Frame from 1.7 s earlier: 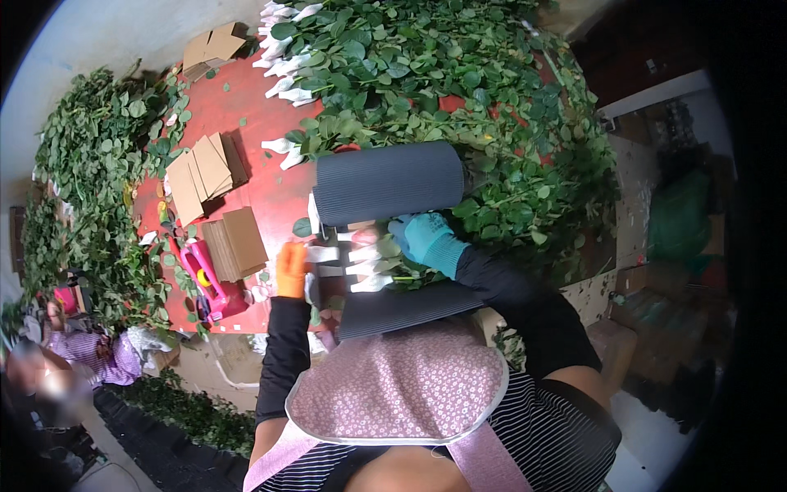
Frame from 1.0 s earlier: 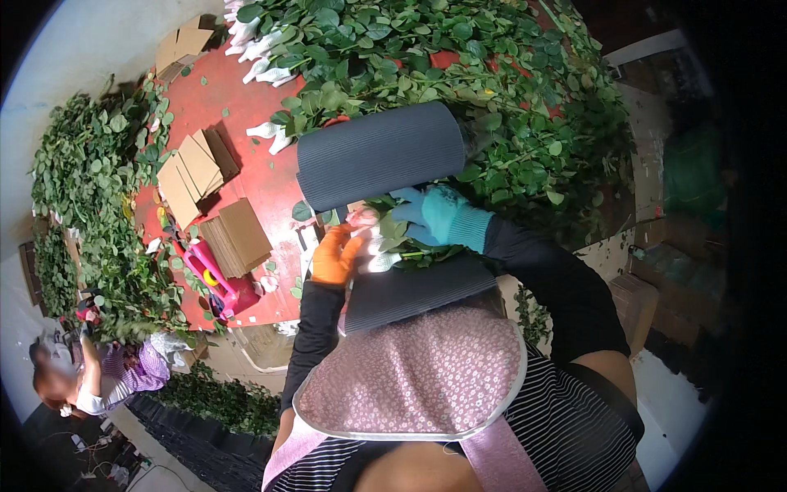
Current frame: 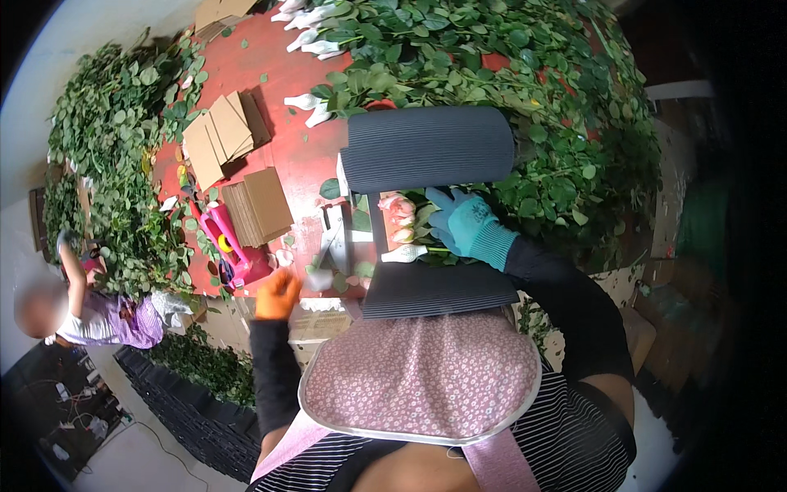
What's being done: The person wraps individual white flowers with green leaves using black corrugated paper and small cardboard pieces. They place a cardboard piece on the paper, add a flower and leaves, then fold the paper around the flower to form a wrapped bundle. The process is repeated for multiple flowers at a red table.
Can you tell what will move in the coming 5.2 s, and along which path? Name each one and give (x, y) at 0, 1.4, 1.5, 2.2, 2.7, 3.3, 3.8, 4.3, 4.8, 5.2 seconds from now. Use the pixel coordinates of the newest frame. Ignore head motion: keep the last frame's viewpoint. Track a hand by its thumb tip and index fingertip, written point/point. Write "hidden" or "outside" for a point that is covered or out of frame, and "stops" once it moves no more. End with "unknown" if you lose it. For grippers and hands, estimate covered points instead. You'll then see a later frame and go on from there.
white foam net sleeve: hidden (312, 232) (312, 251) hidden hidden hidden hidden hidden hidden hidden
white foam net sleeve: (403, 253) (403, 253) (403, 253) (405, 252) (349, 245) hidden hidden hidden hidden hidden
left hand: (298, 281)/(295, 284) (318, 241)/(311, 229) (313, 260)/(309, 247) (395, 257)/(400, 235) (334, 260)/(329, 256) (352, 258)/(359, 241) (393, 262)/(408, 255) (392, 268)/(408, 259) (398, 248)/(409, 237) (400, 246)/(412, 235)
right hand: (441, 233)/(441, 221) (442, 258)/(440, 246) (441, 258)/(439, 246) (433, 246)/(439, 241) (438, 248)/(443, 244) (442, 246)/(445, 243) (438, 246)/(445, 243) (427, 231)/(434, 226) (427, 229)/(434, 222) (428, 219)/(430, 213)

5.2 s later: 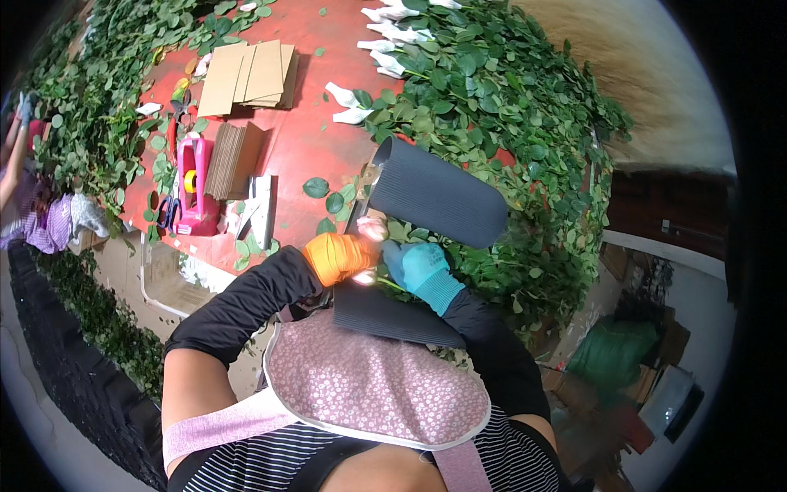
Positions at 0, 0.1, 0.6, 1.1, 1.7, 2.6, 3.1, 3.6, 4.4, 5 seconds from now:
black corrugated paper sheet: (437, 194) (437, 194) (437, 194) (437, 194) (437, 194) (437, 194) (437, 194) (437, 194) (437, 194) (458, 161)
pink roses with leaves: (378, 244) (379, 244) (379, 252) (371, 260) (366, 260) (377, 253) (371, 254) (369, 262) (376, 265) (386, 254)
left hand: (360, 267)/(377, 262) (363, 268)/(378, 262) (352, 270)/(376, 255) (362, 262)/(372, 253) (349, 258)/(360, 250) (371, 244)/(375, 233) (360, 244)/(365, 227) (361, 243)/(373, 237) (365, 256)/(382, 233) (364, 247)/(374, 228)
right hand: (393, 256)/(396, 251) (395, 259)/(397, 251) (402, 265)/(411, 259) (390, 240)/(385, 215) (387, 240)/(383, 216) (410, 269)/(405, 249) (394, 246)/(393, 218) (396, 256)/(398, 222) (398, 255)/(402, 227) (562, 250)/(557, 201)

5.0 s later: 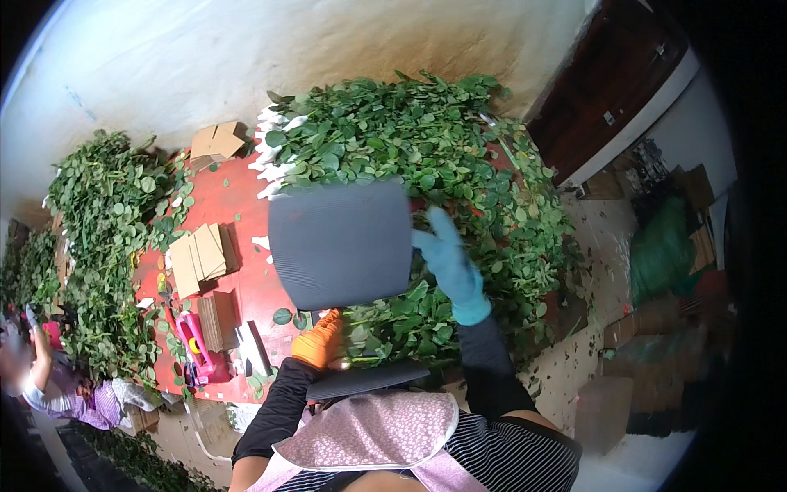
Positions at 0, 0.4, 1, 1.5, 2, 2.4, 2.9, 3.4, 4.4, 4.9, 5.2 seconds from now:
black corrugated paper sheet: (342, 246) (363, 356) (352, 361) (390, 375) (378, 357) (381, 378) (366, 384) (370, 371) (366, 381) (375, 345) (372, 344)
small cardboard piece: hidden hidden (218, 311) (320, 332) (346, 334) (341, 344) (337, 354) (339, 347) (345, 333) stops
left hand: (340, 341)/(342, 324) (339, 338)/(343, 322) (228, 326)/(208, 317) (307, 348)/(304, 334) (349, 353)/(343, 342) (338, 365)/(330, 347) (331, 370)/(331, 348) (340, 359)/(337, 334) (343, 359)/(329, 314) stops
right hand: (456, 248)/(432, 215) (351, 323)/(342, 308) (355, 360)/(352, 322) (368, 359)/(368, 338) (359, 346)/(341, 328) (359, 355)/(340, 327) (354, 361)/(338, 331) (351, 349)/(341, 333) (386, 397)/(360, 362) (387, 337)/(376, 314) (383, 339)/(372, 316)

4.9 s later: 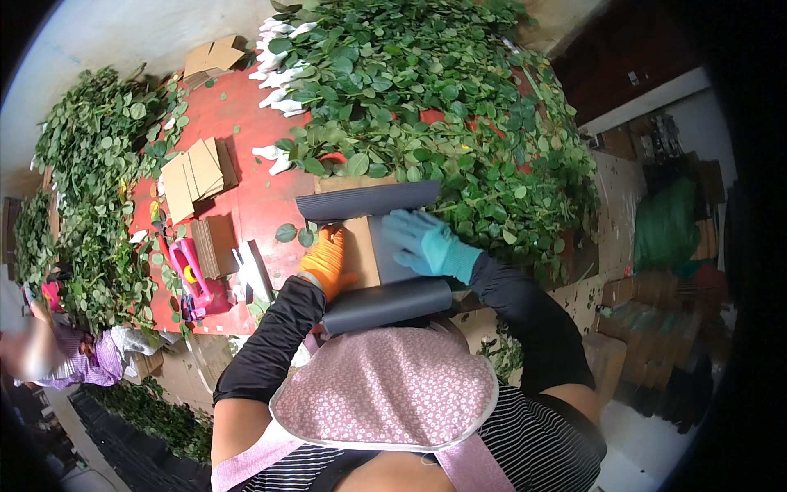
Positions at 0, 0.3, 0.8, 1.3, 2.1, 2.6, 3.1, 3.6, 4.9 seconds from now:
black corrugated paper sheet: (387, 264) (382, 263) (392, 242) stops
leafy rose in white sleeve: (268, 153) (268, 153) (268, 153) (268, 153) (268, 153) (268, 153) (274, 158) (253, 163) (397, 280)
leafy rose in white sleeve: (282, 164) (282, 164) (282, 164) (282, 164) (320, 139) (328, 95) (318, 119) stops
left hand: (353, 277)/(339, 226) (353, 277)/(337, 231) (306, 270)/(306, 257) (345, 265)/(338, 245) (350, 277)/(343, 252) (347, 276)/(344, 247) (346, 275)/(345, 243) (341, 274)/(342, 248) (348, 288)/(345, 248)
right hand: (401, 256)/(389, 230) (396, 258)/(383, 232) (378, 283)/(357, 248) (376, 284)/(357, 253) (374, 128)/(373, 125) (384, 93)/(374, 80) (353, 162)/(334, 144) (342, 149)/(310, 136) (443, 273)/(432, 269)

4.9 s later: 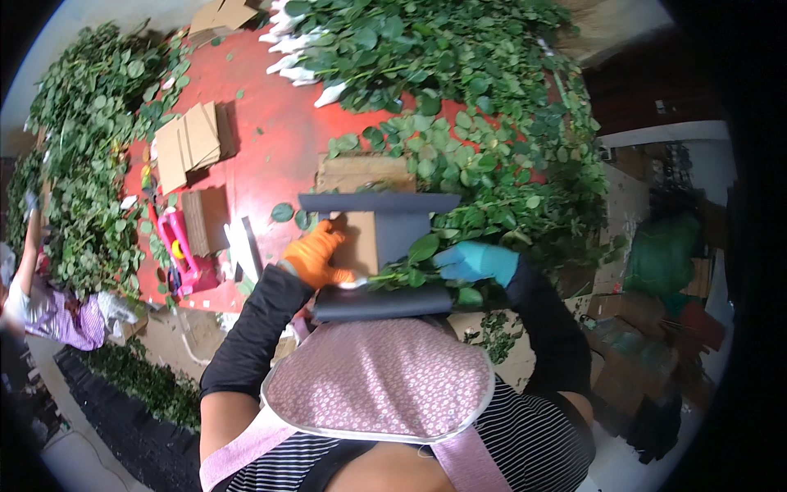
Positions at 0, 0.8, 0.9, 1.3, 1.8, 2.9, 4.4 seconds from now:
leafy rose in white sleeve: (334, 93) (362, 90) (367, 89) (406, 260) (404, 251) (397, 258) (397, 258)
left hand: (345, 278)/(346, 234) (349, 279)/(346, 236) (355, 282)/(353, 239) (359, 281)/(361, 255) (356, 278)/(342, 214) (352, 286)/(363, 260) (350, 287)/(360, 262)
right hand: (444, 275)/(433, 267) (421, 82)/(415, 76) (431, 93)/(423, 84) (468, 271)/(466, 251) (460, 257)/(461, 251) (395, 211)/(381, 201) (400, 131)/(390, 121)

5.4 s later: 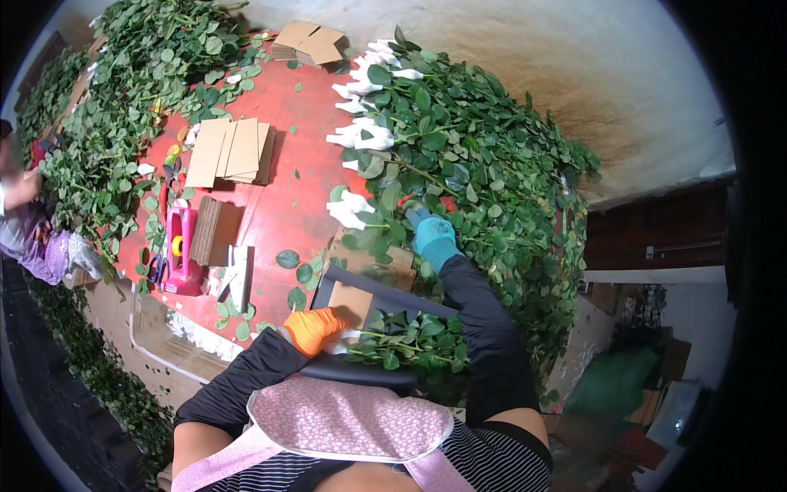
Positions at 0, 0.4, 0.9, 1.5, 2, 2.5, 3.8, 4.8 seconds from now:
bunch of white-sleeved roses: (375, 218) (363, 216) (370, 215) (577, 218) (386, 308) (386, 314) (371, 322) (350, 317)
left hand: (343, 338)/(353, 325) (334, 334)/(343, 324) (332, 331)/(339, 323) (336, 332)/(345, 322) (355, 335)/(364, 317) (349, 331)/(362, 313) (340, 326)/(348, 310) (324, 315)/(328, 301)
right hand: (416, 238)/(410, 215) (408, 228)/(404, 213) (421, 228)/(413, 214) (594, 296)/(615, 276) (423, 331)/(425, 309) (427, 333)/(429, 308) (414, 335)/(419, 314) (372, 314)/(373, 306)

